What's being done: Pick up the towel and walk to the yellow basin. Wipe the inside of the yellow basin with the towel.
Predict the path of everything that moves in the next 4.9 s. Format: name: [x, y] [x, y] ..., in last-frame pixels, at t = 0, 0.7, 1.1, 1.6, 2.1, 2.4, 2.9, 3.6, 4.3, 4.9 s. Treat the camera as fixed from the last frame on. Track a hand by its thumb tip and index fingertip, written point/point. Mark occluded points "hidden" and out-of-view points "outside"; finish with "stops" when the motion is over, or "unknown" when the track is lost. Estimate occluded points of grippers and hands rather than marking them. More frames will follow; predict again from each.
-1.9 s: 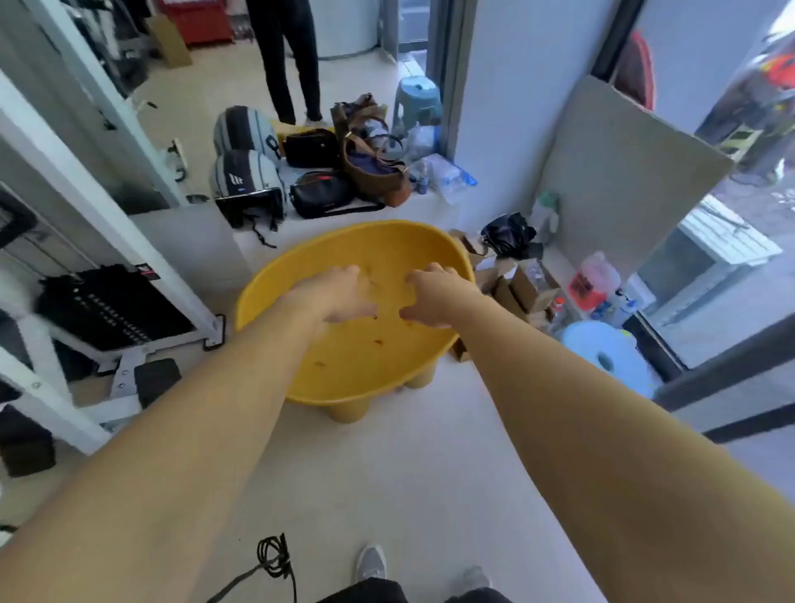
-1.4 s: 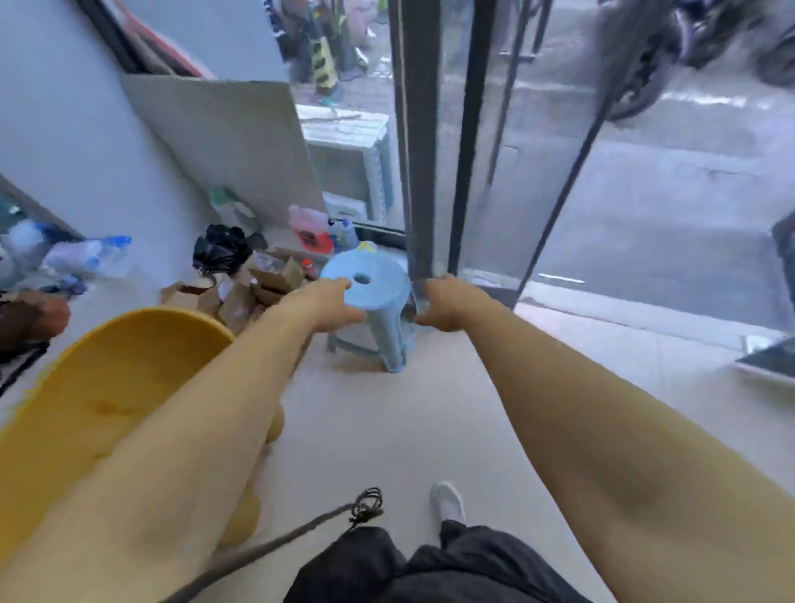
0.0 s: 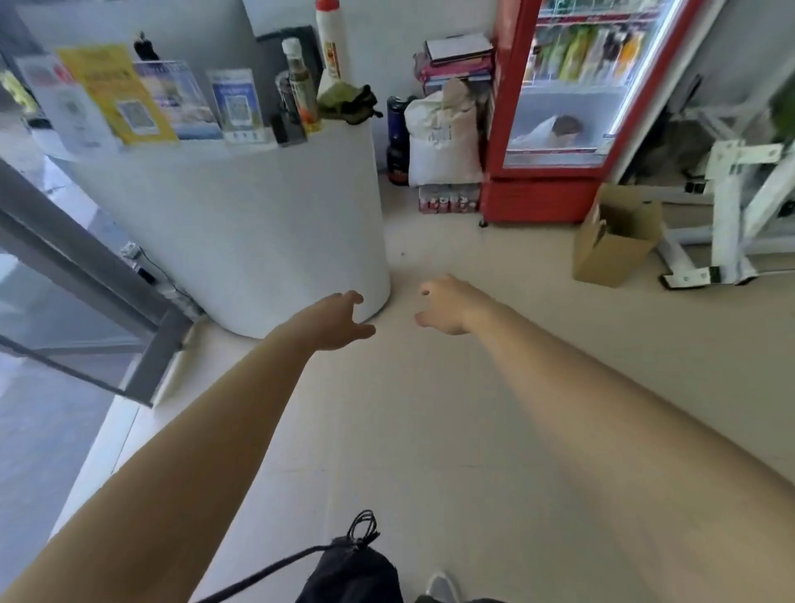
green and grey towel with black trim: [348, 102] [348, 102] [342, 92] [351, 102] [378, 132] [353, 195] [337, 321] outside hidden hidden
left hand: [374, 328]/[358, 298] [349, 128]/[340, 116] [368, 107]/[350, 84] [364, 105]/[361, 92] [377, 110]/[368, 117] [344, 173]/[341, 185] [332, 307]/[329, 325] outside unknown
right hand: [418, 317]/[424, 295] [354, 126]/[361, 115] [366, 83]/[377, 78] [366, 94]/[365, 103] [372, 108]/[370, 132] [338, 180]/[344, 194] [323, 305]/[321, 327] outside unknown

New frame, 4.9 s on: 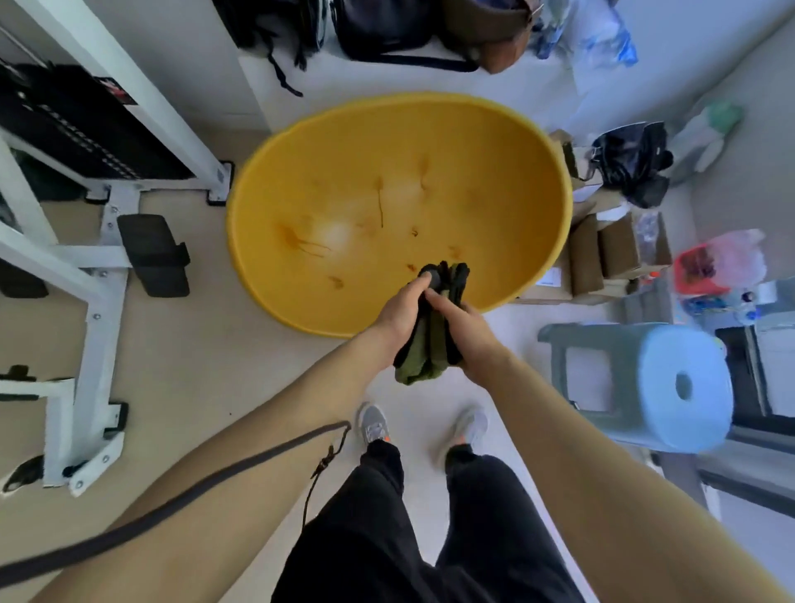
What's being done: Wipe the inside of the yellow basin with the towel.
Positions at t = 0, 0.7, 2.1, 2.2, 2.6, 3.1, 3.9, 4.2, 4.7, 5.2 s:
green and grey towel with black trim: [432, 323] [468, 233] [443, 280] [435, 285] [412, 264] [412, 264] [451, 290] [512, 173] [510, 206] [500, 245]
left hand: [429, 276]/[448, 296] [444, 223]/[441, 224] [413, 245]/[416, 244] [409, 247]/[412, 247] [383, 250]/[387, 248] [389, 264]/[392, 265] [438, 270]/[442, 273] [471, 240]/[478, 239] [467, 235]/[474, 237] [505, 238]/[492, 246]
right hand: [425, 292]/[421, 300] [488, 225]/[488, 222] [441, 291]/[438, 278] [444, 294]/[437, 283] [409, 276]/[409, 265] [406, 281]/[407, 268] [460, 304]/[455, 291] [523, 193]/[516, 182] [519, 215]/[515, 213] [510, 256]/[506, 250]

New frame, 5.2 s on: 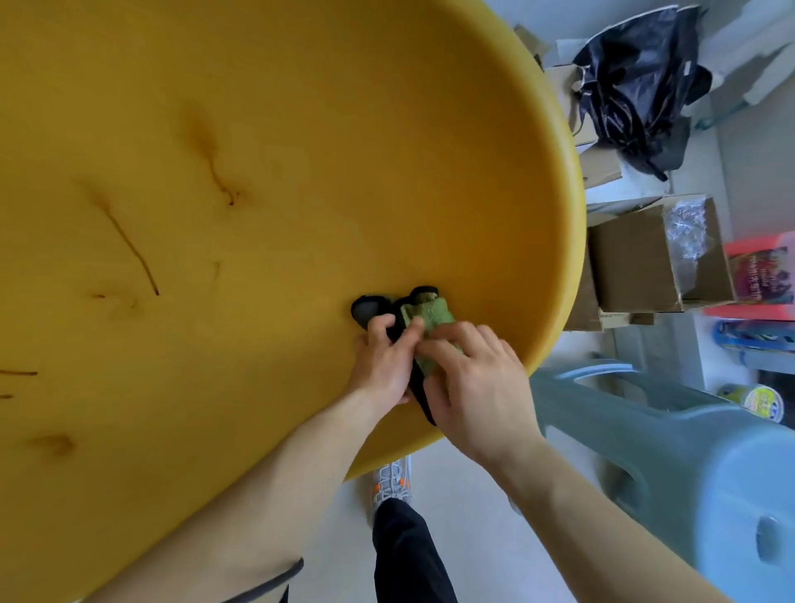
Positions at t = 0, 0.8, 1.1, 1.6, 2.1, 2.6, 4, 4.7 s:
green and grey towel with black trim: [414, 329] [438, 239] [423, 93] [332, 283] [287, 242] [250, 216] outside [183, 337]
left hand: [423, 313]/[401, 315] [450, 214]/[416, 204] [394, 46]/[352, 64] [338, 272]/[320, 244] [299, 279]/[299, 241] [239, 248]/[248, 219] outside [47, 361]/[50, 343]
right hand: [437, 371]/[427, 347] [569, 252]/[572, 246] [560, 249]/[573, 242] [502, 305]/[572, 245] [374, 293]/[394, 232] [326, 320]/[336, 265] [46, 142]/outside [181, 368]/[160, 334]

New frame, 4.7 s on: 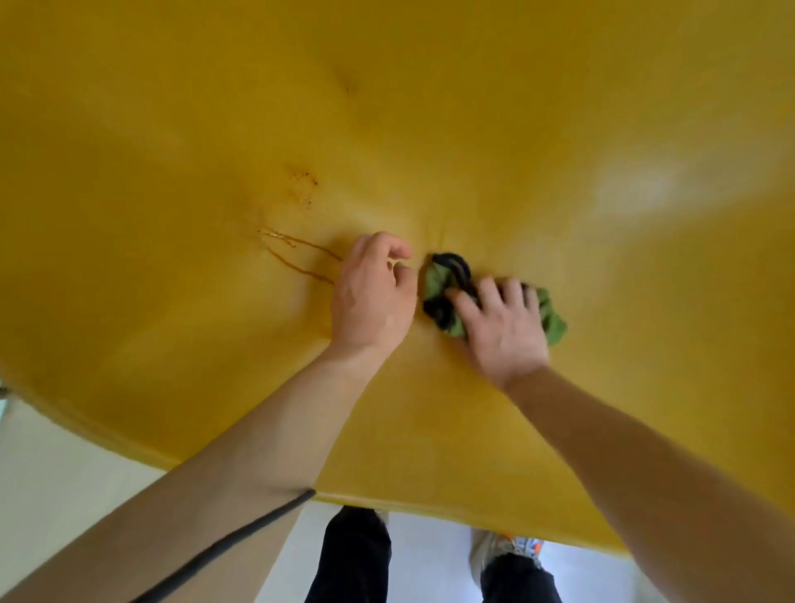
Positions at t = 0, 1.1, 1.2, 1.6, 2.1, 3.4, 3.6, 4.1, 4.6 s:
green and grey towel with black trim: [478, 302] [400, 339] [363, 431] [396, 296] [378, 277] [237, 379] [134, 267] [209, 261] [273, 160]
left hand: [397, 271]/[408, 256] [196, 317]/[190, 263] [152, 318]/[148, 248] [18, 256]/outside outside outside outside outside outside
right hand: [457, 330]/[460, 288] [376, 361]/[398, 331] [354, 473]/[353, 426] [394, 287]/[424, 276] [379, 254]/[413, 244] [216, 360]/[265, 347] [112, 224]/[166, 215] [207, 209]/[258, 227] [290, 118]/[339, 144]

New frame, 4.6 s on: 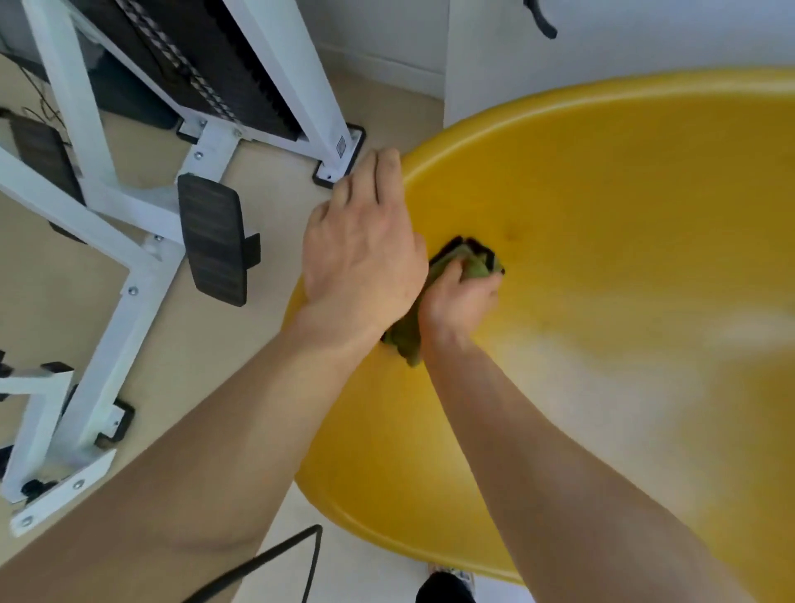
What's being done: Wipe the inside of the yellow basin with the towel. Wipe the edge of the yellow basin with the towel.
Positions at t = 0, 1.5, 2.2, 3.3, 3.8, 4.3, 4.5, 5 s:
green and grey towel with black trim: [445, 286] [565, 296] [754, 210] outside outside [749, 512] [743, 595] outside
left hand: [403, 218]/[383, 136] [586, 143]/[609, 50] [703, 177]/[782, 48] [752, 345]/[770, 280] [772, 397]/[764, 353] [780, 429]/[768, 402] [742, 497]/[706, 465] outside
right hand: [469, 262]/[494, 273] [604, 293]/[612, 319] outside outside outside/[773, 451] [755, 532]/[737, 497] [723, 563]/[695, 523] outside

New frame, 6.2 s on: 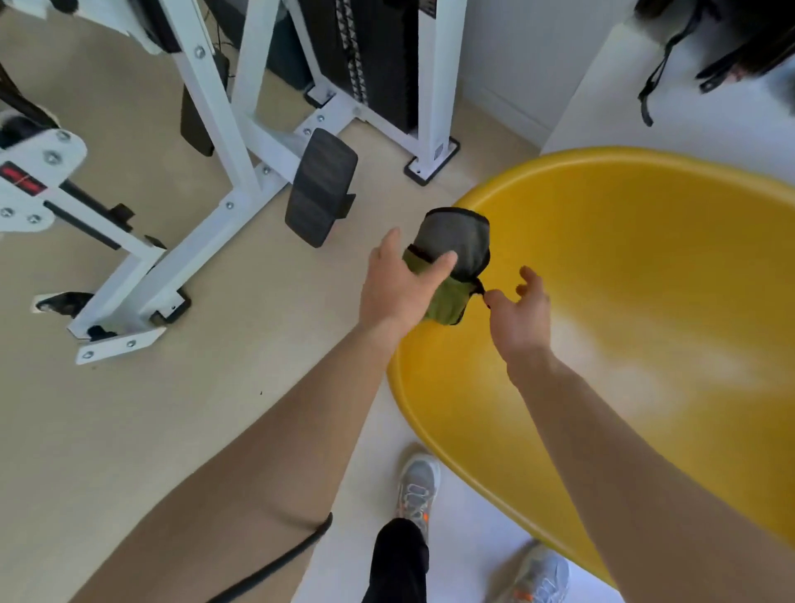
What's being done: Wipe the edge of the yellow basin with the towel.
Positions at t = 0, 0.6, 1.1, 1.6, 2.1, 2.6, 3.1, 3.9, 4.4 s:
green and grey towel with black trim: [447, 264] [464, 246] [441, 284] [425, 294] [416, 363] [444, 392] [424, 378] [521, 478] [485, 460]
left hand: [453, 256]/[395, 229] [468, 225]/[436, 209] [427, 287]/[392, 272] [428, 284]/[391, 270] [394, 359]/[374, 358] [434, 402]/[422, 412] [420, 379]/[401, 379] [523, 493]/[518, 511] [458, 437]/[442, 439]
right hand: [493, 290]/[520, 267] [496, 178]/[492, 177] [490, 183]/[485, 180] [430, 250]/[412, 230] [397, 263]/[417, 237] [398, 324]/[385, 290] [424, 348]/[410, 310] [555, 491]/[568, 462] [484, 456]/[455, 462]

